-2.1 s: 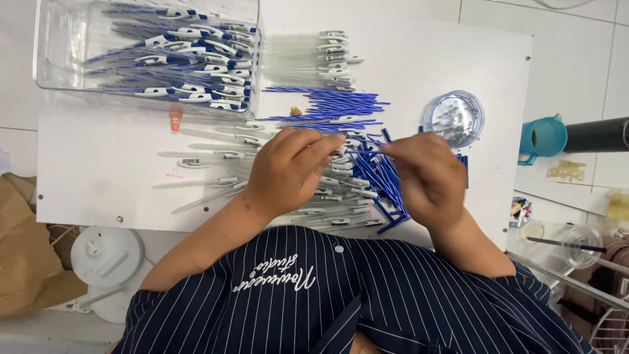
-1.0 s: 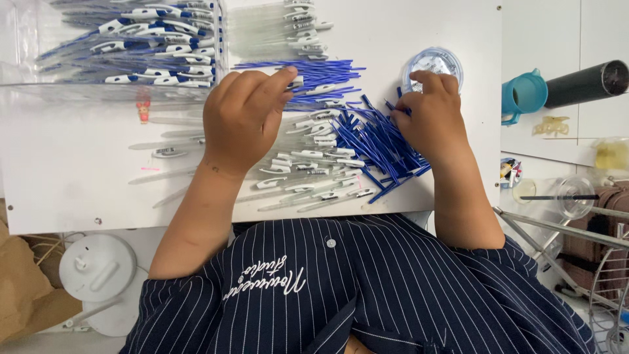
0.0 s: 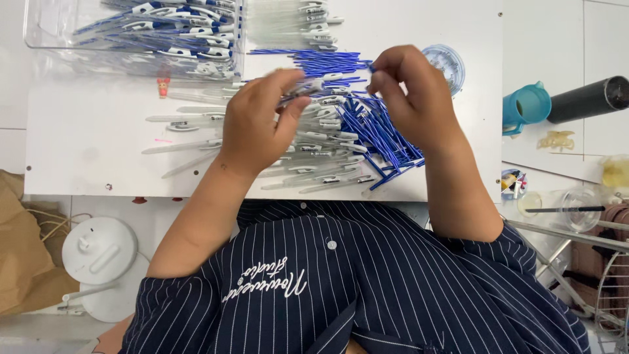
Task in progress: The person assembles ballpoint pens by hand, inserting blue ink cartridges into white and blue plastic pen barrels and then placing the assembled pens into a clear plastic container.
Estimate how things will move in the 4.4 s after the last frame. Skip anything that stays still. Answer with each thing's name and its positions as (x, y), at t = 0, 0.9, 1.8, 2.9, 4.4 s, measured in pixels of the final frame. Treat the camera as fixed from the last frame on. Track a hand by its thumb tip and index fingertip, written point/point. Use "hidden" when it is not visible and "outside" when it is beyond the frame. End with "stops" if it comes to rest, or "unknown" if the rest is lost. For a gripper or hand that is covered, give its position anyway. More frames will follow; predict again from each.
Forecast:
clear pen barrel with white clip: (287, 95) (308, 106) (320, 116) (338, 122) (331, 125)
dark blue pen plunger tube: (378, 69) (364, 97) (356, 113) hidden hidden
left hand: (307, 98)/(301, 78) (326, 113)/(320, 97) (328, 120)/(340, 86) (351, 126)/(357, 98) (329, 141)/(321, 132)
right hand: (381, 76)/(379, 72) (374, 90)/(370, 91) (359, 105)/(358, 109) (382, 117)/(376, 113) (398, 119)/(393, 120)

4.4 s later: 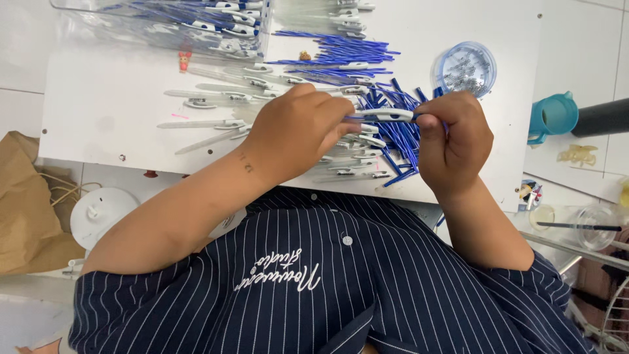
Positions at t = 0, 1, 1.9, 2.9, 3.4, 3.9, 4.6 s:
clear pen barrel with white clip: (356, 116) (355, 128) (367, 131) (349, 108) (311, 54) outside (221, 0)
left hand: (351, 132)/(343, 122) (342, 133)/(349, 123) (348, 130)/(355, 123) (337, 113)/(342, 100) (311, 64)/(298, 39) (282, 12)/outside (321, 54)/(326, 56)
right hand: (429, 115)/(422, 116) (420, 126)/(407, 140) (447, 111)/(422, 156) (404, 99)/(396, 112) (445, 72)/(433, 67) (531, 42)/(522, 46) (464, 68)/(467, 62)

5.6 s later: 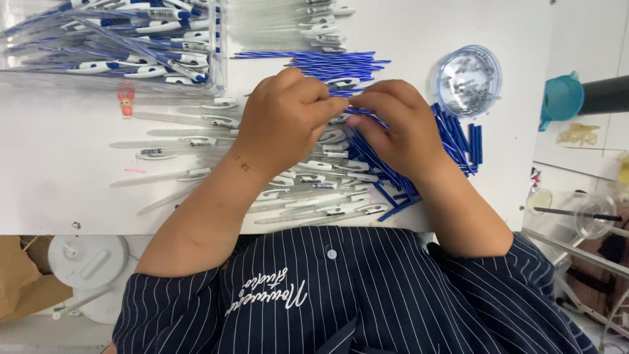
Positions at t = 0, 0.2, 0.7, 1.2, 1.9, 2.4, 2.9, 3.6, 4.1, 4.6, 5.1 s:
clear pen barrel with white clip: (313, 89) (317, 85) (314, 85) (321, 76) (345, 92) (346, 94) (329, 63) (332, 66) (331, 68) (339, 84) (335, 85)
thin blue ink cartridge: hidden hidden hidden hidden hidden hidden hidden (369, 138) (374, 136) (433, 97) (433, 93)
left hand: (327, 104)/(348, 100) (342, 109)/(357, 89) (306, 94)/(311, 81) (308, 83)/(313, 79) (326, 93)/(337, 85) (329, 96)/(339, 91) (313, 74)/(320, 64) (322, 79)/(321, 64) (323, 81)/(322, 67) (326, 88)/(338, 76) (317, 88)/(337, 80)
right hand: (354, 115)/(355, 98) (366, 107)/(364, 105) (451, 68)/(456, 58) (469, 58)/(466, 61) (414, 88)/(404, 83) (401, 94)/(394, 75) (369, 116)/(373, 115) (359, 137)/(362, 126) (358, 134)/(365, 130) (426, 86)/(423, 82) (418, 82)/(417, 78)

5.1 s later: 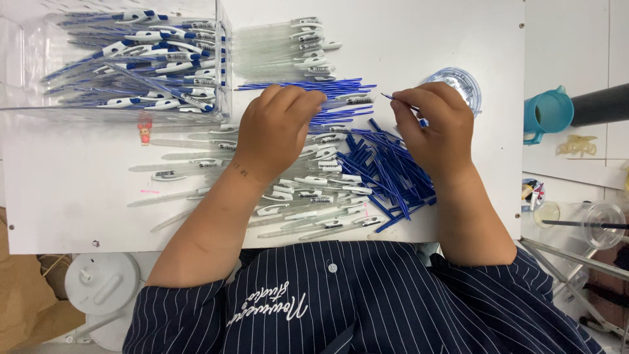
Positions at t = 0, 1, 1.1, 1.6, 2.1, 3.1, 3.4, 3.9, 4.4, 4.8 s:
clear pen barrel with white clip: (322, 104) (328, 121) (328, 120) (293, 75) (308, 89) (333, 108) (333, 108) (335, 110) (335, 111) (331, 96)
dark blue pen plunger tube: hidden (475, 155) (475, 155) (475, 155) (490, 140) (387, 102) (379, 103) (379, 102) hidden hidden
left hand: (307, 108)/(323, 100) (318, 119)/(330, 117) (318, 114)/(327, 111) (282, 89)/(284, 76) (300, 97)/(305, 87) (321, 113)/(326, 105) (321, 112)/(327, 106) (321, 112)/(324, 110) (323, 115)/(327, 109) (298, 101)/(315, 84)
right hand: (396, 98)/(394, 94) (346, 137)/(349, 89) (348, 135)/(358, 99) (478, 140)/(481, 142) (488, 137)/(482, 137) (398, 100)/(396, 95) (384, 105)/(376, 90) (397, 97)/(395, 65) (393, 93)/(385, 115) (426, 84)/(403, 80)

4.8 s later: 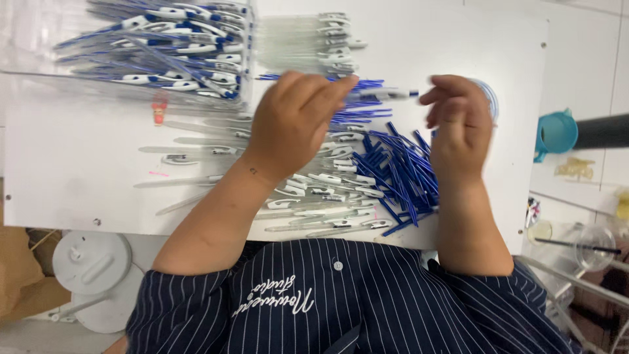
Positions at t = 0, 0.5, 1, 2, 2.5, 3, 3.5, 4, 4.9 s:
clear pen barrel with white clip: (362, 95) (188, 14) hidden hidden hidden hidden hidden hidden hidden
clear pen barrel with white clip: hidden hidden hidden (330, 90) (329, 93) (335, 100) (343, 109) (339, 110) (329, 87)
thin blue ink cartridge: hidden hidden hidden hidden hidden hidden hidden (378, 110) (415, 93)
left hand: (326, 97)/(348, 82) (216, 39)/(228, 10) (323, 96)/(336, 71) (320, 92)/(333, 86) (320, 98)/(334, 91) (326, 104)/(340, 95) (329, 110)/(347, 103) (332, 113)/(348, 108) (323, 95)/(335, 82)
right hand: (459, 93)/(433, 86) (537, 71)/(519, 70) (518, 75)/(513, 69) (462, 97)/(465, 97) (474, 101)/(475, 100) (469, 95)/(466, 88) (395, 114)/(389, 110) (386, 116)/(384, 101) (437, 96)/(432, 93)

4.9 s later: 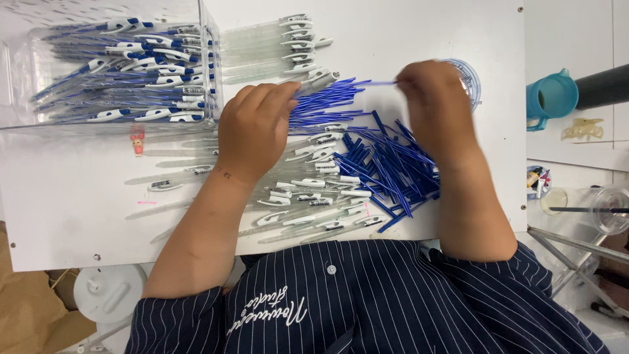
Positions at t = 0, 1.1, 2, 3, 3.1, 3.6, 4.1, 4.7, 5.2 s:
clear pen barrel with white clip: (293, 92) (296, 95) (312, 110) (316, 114) (319, 116) (327, 124) (321, 126) hidden hidden
dark blue pen plunger tube: hidden hidden (396, 96) (381, 95) (381, 96) (370, 106) (366, 110) hidden hidden
left hand: (289, 101)/(297, 87) (297, 105)/(299, 95) (306, 117)/(315, 106) (294, 127)/(322, 105) (295, 128)/(323, 107) (307, 127)/(329, 121) (305, 130)/(325, 128) (134, 66)/(139, 31) (262, 112)/(282, 93)
right hand: (407, 84)/(400, 81) (424, 83)/(425, 62) (405, 87)/(395, 67) (402, 89)/(403, 84) (395, 92)/(395, 88) (375, 98)/(367, 95) (372, 105)/(364, 100) (453, 65)/(444, 41) (432, 84)/(437, 78)

